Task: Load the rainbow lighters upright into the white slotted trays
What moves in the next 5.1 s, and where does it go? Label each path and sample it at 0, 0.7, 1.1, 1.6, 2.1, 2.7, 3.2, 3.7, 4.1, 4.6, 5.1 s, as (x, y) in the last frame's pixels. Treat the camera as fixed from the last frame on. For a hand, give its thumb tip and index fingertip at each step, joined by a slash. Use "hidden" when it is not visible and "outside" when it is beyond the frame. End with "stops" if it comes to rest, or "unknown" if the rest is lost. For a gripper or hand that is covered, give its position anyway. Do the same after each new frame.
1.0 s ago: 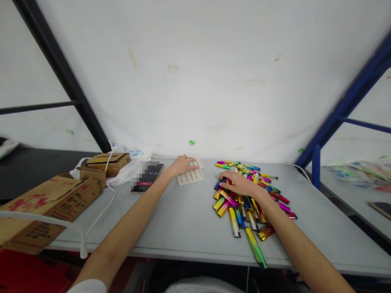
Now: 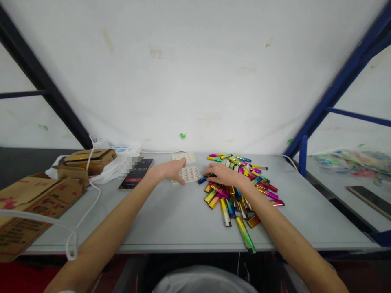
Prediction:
white slotted tray: (188, 175) (198, 176) (208, 175) stops
blue-gold lighter: (203, 180) (214, 164) (220, 163) (217, 166) (218, 165) (200, 163) (193, 164) stops
red-gold lighter: hidden hidden hidden hidden hidden hidden hidden hidden (231, 194) (217, 179) (216, 164)
left hand: (183, 185)/(184, 169) (199, 186)/(198, 172) (209, 184)/(206, 171) (201, 186)/(199, 171) (199, 186)/(195, 171) stops
right hand: (207, 180)/(203, 178) (211, 162)/(211, 165) (218, 150)/(221, 167) (214, 156)/(220, 170) (214, 155)/(217, 169) (199, 161)/(201, 162) (195, 163)/(198, 166) (199, 167)/(199, 163) (225, 202)/(228, 196) (217, 179)/(218, 177) (213, 156)/(211, 159)

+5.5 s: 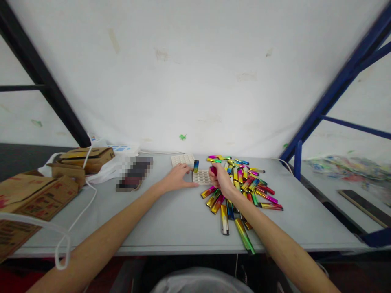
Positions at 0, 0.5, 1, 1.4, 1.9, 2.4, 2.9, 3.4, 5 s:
red-gold lighter: (214, 171) (211, 170) (203, 169) (197, 169) stops
pink-gold lighter: (209, 191) (209, 191) (209, 191) (209, 191) (209, 191) (210, 190) (212, 171) (215, 176) (215, 175)
right hand: (210, 161)/(215, 174) (209, 159)/(207, 172) (200, 165)/(202, 165) (198, 165)/(200, 165) (195, 167)/(200, 168) (211, 194)/(208, 191) (210, 173)/(210, 172) (211, 166)/(210, 174) (212, 168)/(217, 180)

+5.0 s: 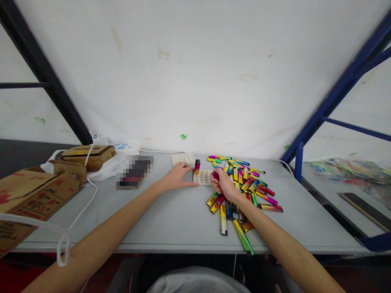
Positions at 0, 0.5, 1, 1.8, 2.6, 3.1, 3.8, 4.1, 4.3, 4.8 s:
pink-gold lighter: (215, 175) (209, 166) (199, 169) (198, 169) stops
green-gold lighter: (213, 199) (213, 199) (213, 199) (213, 199) (214, 198) (210, 187) (216, 173) stops
right hand: (212, 167)/(217, 180) (206, 167)/(207, 166) (197, 165)/(202, 166) (194, 168)/(201, 171) (208, 190)/(208, 191) (208, 191)/(206, 188) (214, 163)/(212, 172) (214, 160)/(216, 178) stops

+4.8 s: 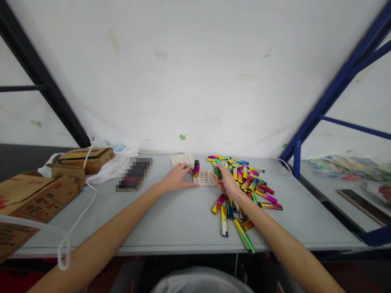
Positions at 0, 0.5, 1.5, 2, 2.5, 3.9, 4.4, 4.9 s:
green-gold lighter: (218, 171) (215, 175) (199, 174) stops
right hand: (215, 162)/(218, 178) (213, 169)/(216, 180) (196, 169)/(200, 172) (193, 175)/(201, 176) (204, 186)/(209, 186) (220, 157)/(218, 156) unknown

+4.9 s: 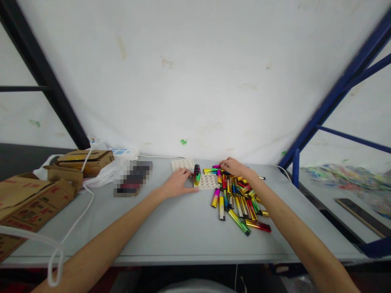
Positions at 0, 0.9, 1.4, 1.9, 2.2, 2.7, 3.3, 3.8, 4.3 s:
magenta-gold lighter: hidden (227, 151) (214, 170) (214, 175) (212, 176) (203, 181) (197, 183) (197, 184) (192, 184)

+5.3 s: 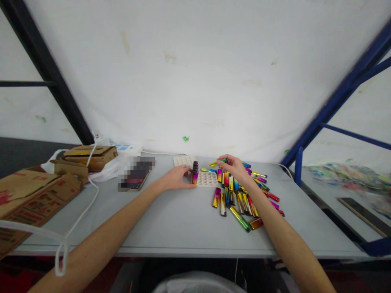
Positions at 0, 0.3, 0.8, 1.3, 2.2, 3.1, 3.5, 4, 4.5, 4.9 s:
green-gold lighter: (218, 162) (220, 168) (222, 172) (220, 172) (203, 173) (202, 172) stops
blue-gold lighter: (209, 170) (209, 170) (209, 170) (209, 170) hidden hidden hidden (211, 169) (224, 163) (229, 168)
right hand: (217, 161)/(216, 162) (218, 160)/(216, 166) (218, 159)/(222, 176) (216, 164)/(220, 177) (203, 172)/(203, 170) (203, 171)/(202, 168) (203, 173)/(202, 172) (215, 171)/(213, 169) (225, 154)/(224, 160) (226, 156)/(226, 170)

